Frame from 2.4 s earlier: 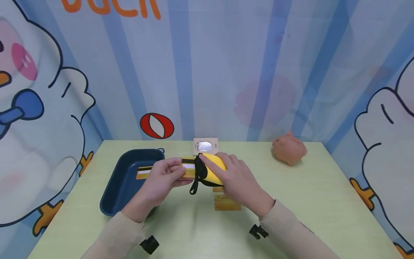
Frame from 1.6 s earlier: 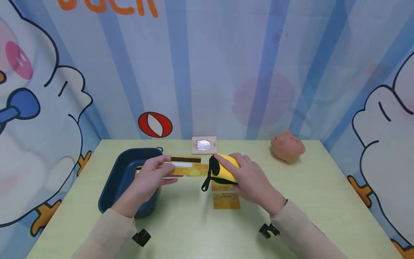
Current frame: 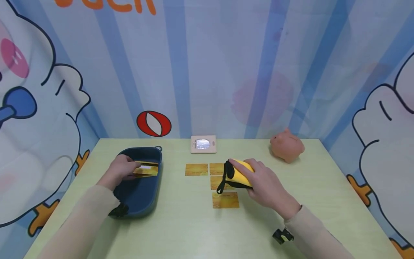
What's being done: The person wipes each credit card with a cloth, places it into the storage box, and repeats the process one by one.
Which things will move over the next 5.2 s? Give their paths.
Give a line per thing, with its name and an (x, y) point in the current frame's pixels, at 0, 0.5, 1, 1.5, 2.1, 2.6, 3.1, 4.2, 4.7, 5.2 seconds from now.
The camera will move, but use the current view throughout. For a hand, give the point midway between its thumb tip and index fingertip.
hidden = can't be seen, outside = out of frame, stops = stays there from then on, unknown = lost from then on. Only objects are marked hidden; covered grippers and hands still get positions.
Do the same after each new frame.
yellow cloth with black trim: (239, 173) (240, 174) (240, 174) (240, 175) (240, 176) (238, 175) (235, 175) (227, 172) (216, 172) (215, 175)
left hand: (142, 161) (143, 156) (171, 151) (199, 170) (193, 164) (191, 167) (190, 170) (197, 166) (205, 167) (208, 167)
right hand: (236, 170) (237, 169) (238, 169) (237, 170) (238, 172) (235, 171) (233, 170) (225, 166) (215, 168) (213, 172)

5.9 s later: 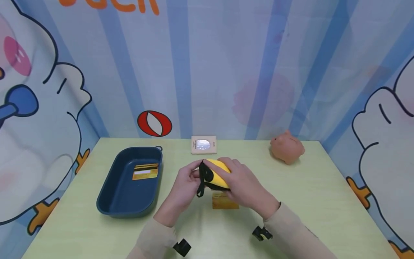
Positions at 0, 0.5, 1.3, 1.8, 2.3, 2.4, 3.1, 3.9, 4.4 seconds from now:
yellow cloth with black trim: (215, 175) (224, 173) (236, 169) (240, 168) (237, 169) (235, 169) (215, 177) (211, 178) (215, 176)
left hand: (207, 164) (204, 164) (200, 166) (202, 170) (204, 170) (203, 170) (206, 168) (204, 168) (197, 165)
right hand: (212, 173) (223, 171) (235, 165) (238, 164) (234, 163) (233, 164) (213, 173) (207, 177) (214, 174)

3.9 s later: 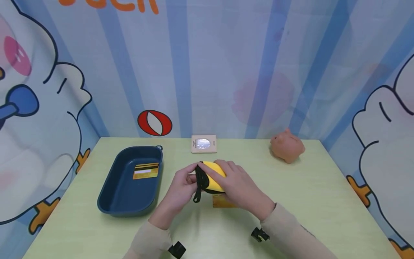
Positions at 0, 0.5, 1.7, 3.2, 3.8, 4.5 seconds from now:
yellow cloth with black trim: (212, 177) (216, 175) (233, 172) (236, 174) (236, 174) (240, 172)
gold credit card: hidden (200, 174) (168, 167) (145, 185) (144, 188) hidden
left hand: (205, 167) (198, 164) (161, 158) (142, 173) (142, 174) (174, 170)
right hand: (207, 176) (214, 173) (227, 168) (231, 170) stops

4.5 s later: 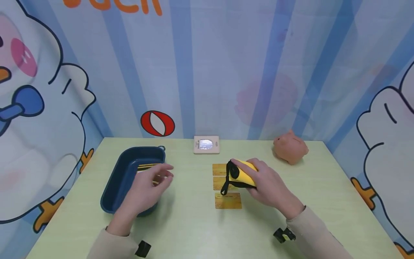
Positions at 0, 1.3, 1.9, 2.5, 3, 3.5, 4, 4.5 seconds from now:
yellow cloth with black trim: (243, 173) (244, 176) (243, 176) (241, 176) (240, 175) (235, 176) (226, 183) (224, 182)
left hand: (176, 170) (221, 197) (223, 197) (221, 202) (221, 198) (218, 190) (217, 175) (219, 174)
right hand: (236, 170) (238, 170) (238, 170) (237, 171) (235, 170) (230, 171) (221, 179) (216, 180)

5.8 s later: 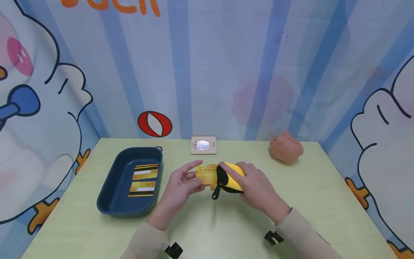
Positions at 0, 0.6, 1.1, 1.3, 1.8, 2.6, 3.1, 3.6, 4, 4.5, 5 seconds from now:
yellow cloth with black trim: (231, 178) (240, 176) (240, 177) (239, 177) (238, 177) (218, 178) (213, 179) (214, 181) (220, 180) (227, 180) (235, 177)
gold credit card: (208, 176) (209, 179) (208, 180) (207, 180) (210, 178) hidden hidden hidden (203, 179) (206, 178) (200, 178)
left hand: (202, 166) (202, 173) (202, 176) (202, 177) (206, 177) (209, 171) (209, 170) (206, 172) (202, 170) (198, 169) (192, 170)
right hand: (229, 173) (235, 171) (236, 172) (236, 172) (235, 171) (214, 173) (207, 177) (212, 179) (218, 177) (223, 176) (228, 172)

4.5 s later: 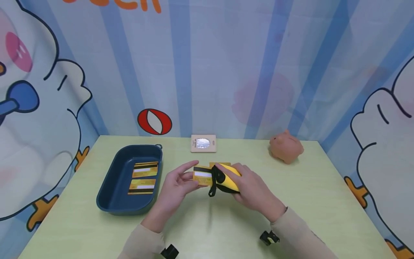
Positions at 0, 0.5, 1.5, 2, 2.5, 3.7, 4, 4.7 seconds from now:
yellow cloth with black trim: (226, 178) (235, 175) (245, 177) (243, 178) (242, 178) (243, 174) stops
gold credit card: (206, 176) (200, 176) (138, 167) (142, 184) (143, 184) (141, 189) stops
left hand: (198, 167) (192, 168) (135, 160) (137, 173) (143, 173) (197, 177) (210, 178) (213, 178)
right hand: (223, 174) (228, 171) (236, 172) (235, 174) (234, 174) (234, 170) stops

